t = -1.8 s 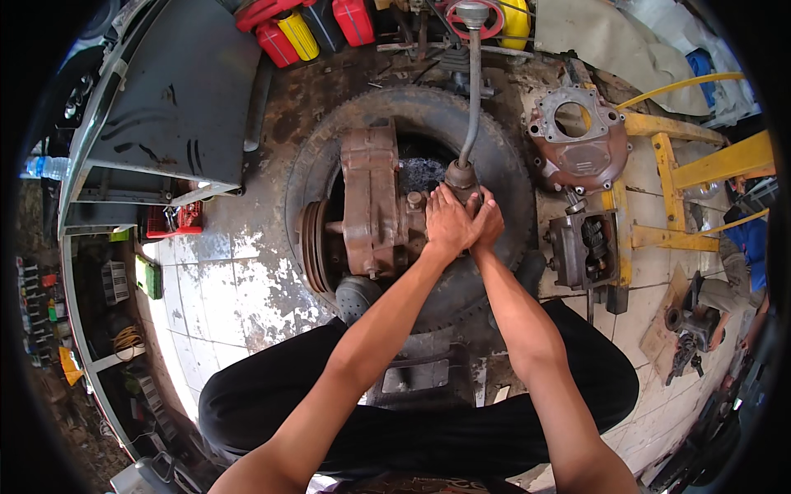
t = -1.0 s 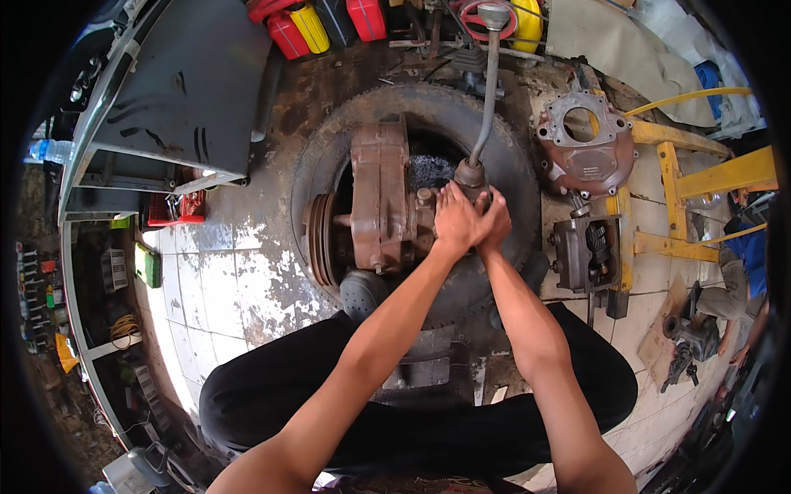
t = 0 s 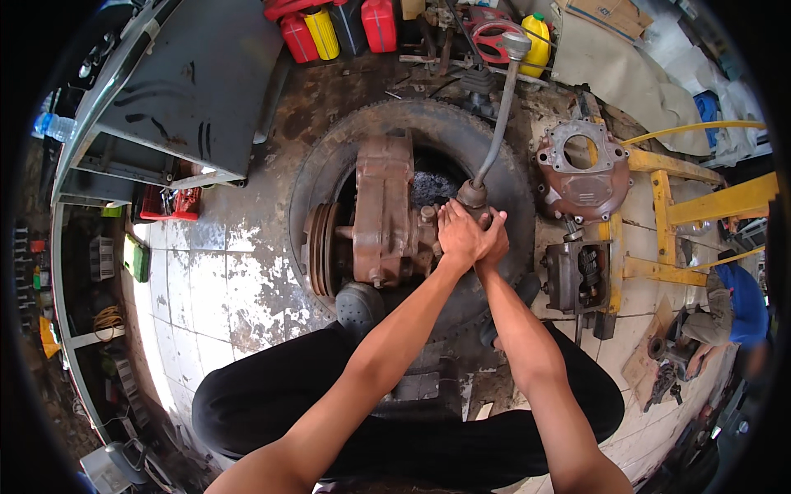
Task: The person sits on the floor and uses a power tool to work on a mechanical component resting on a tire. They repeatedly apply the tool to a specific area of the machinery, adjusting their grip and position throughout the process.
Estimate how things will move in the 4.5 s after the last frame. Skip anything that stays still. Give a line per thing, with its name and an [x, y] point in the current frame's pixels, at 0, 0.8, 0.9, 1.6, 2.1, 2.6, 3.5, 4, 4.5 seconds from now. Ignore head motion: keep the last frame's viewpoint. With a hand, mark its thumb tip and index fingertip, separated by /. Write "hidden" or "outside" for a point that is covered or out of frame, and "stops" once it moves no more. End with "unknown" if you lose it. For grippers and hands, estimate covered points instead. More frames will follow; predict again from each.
left hand: [503, 221]/[451, 198] [512, 240]/[460, 209] [506, 223]/[458, 202] [496, 214]/[450, 204] [506, 231]/[460, 206] [504, 242]/[458, 209] [511, 229]/[457, 205] [506, 218]/[452, 197] [508, 255]/[463, 223]

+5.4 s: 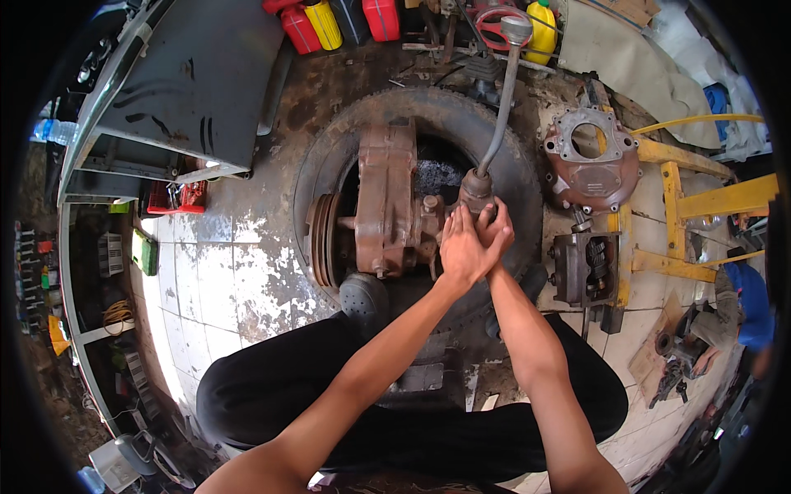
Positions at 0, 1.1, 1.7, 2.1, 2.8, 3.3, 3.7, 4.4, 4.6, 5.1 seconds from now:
left hand: [505, 233]/[461, 206] [490, 203]/[453, 189] [470, 223]/[457, 207] [481, 205]/[451, 191] [492, 230]/[470, 201] [488, 210]/[449, 190] [493, 227]/[458, 201] [497, 234]/[468, 204] [489, 212]/[457, 193] [486, 205]/[452, 187]

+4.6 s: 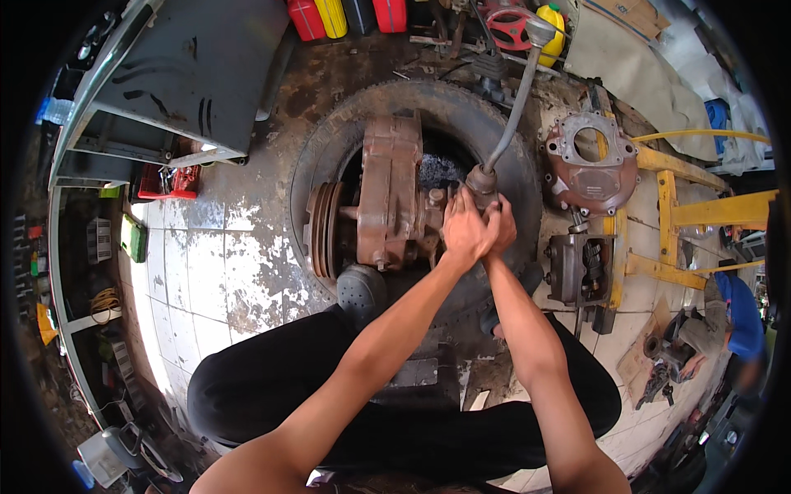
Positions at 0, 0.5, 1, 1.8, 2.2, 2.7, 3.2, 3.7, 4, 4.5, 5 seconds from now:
left hand: [494, 209]/[462, 187] [491, 202]/[457, 182] [500, 222]/[478, 196] [499, 213]/[467, 186] [510, 234]/[470, 197] [507, 225]/[482, 188] [506, 246]/[472, 202] [503, 199]/[457, 187] [498, 207]/[456, 188] [511, 234]/[464, 204] [509, 205]/[461, 191]

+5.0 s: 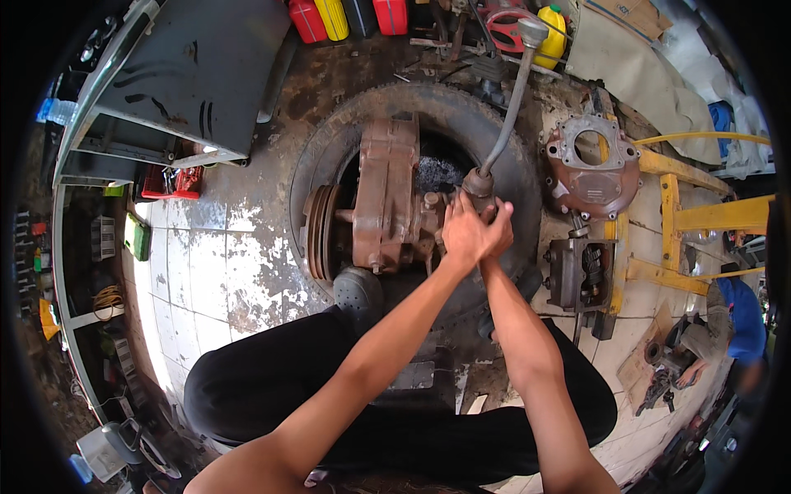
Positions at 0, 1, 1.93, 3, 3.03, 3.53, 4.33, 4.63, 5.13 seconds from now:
left hand: [508, 210]/[460, 195] [509, 223]/[465, 199] [504, 215]/[461, 194] [505, 233]/[459, 202] [506, 230]/[460, 200] [506, 217]/[460, 194] [503, 239]/[463, 203] [505, 227]/[462, 200] [507, 230]/[473, 202]

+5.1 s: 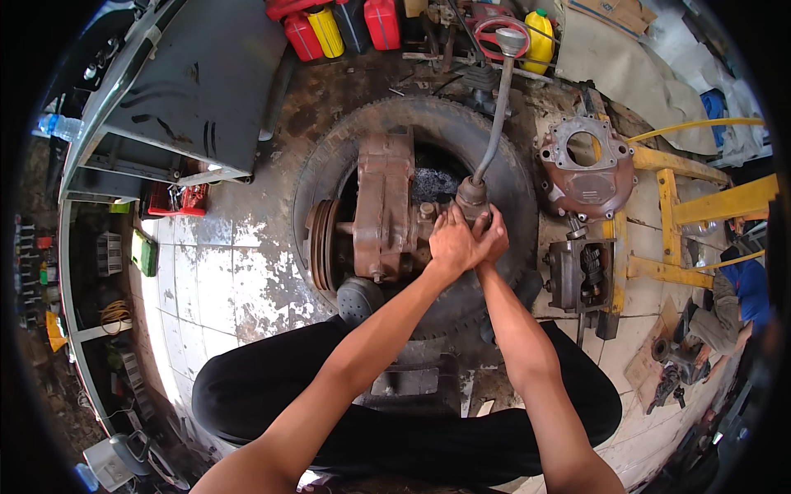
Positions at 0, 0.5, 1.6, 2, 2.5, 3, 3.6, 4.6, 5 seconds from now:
left hand: [501, 236]/[468, 210] [496, 223]/[452, 203] [495, 231]/[452, 211] [495, 219]/[453, 207] [493, 222]/[463, 204] [498, 233]/[454, 212] [494, 233]/[457, 210] [494, 218]/[456, 202] [494, 230]/[453, 207]

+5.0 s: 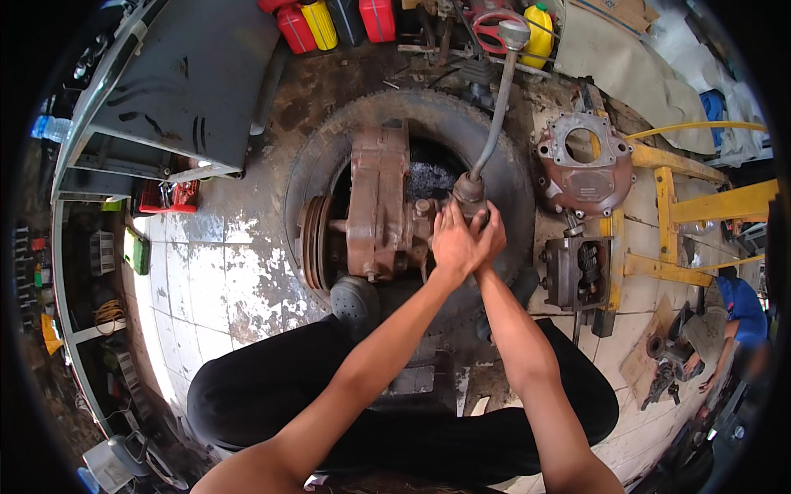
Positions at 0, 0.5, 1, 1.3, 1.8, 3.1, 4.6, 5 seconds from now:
left hand: [494, 227]/[453, 203] [487, 220]/[452, 201] [476, 216]/[453, 201] [488, 216]/[452, 198] [496, 205]/[450, 192] [502, 221]/[451, 201] stops

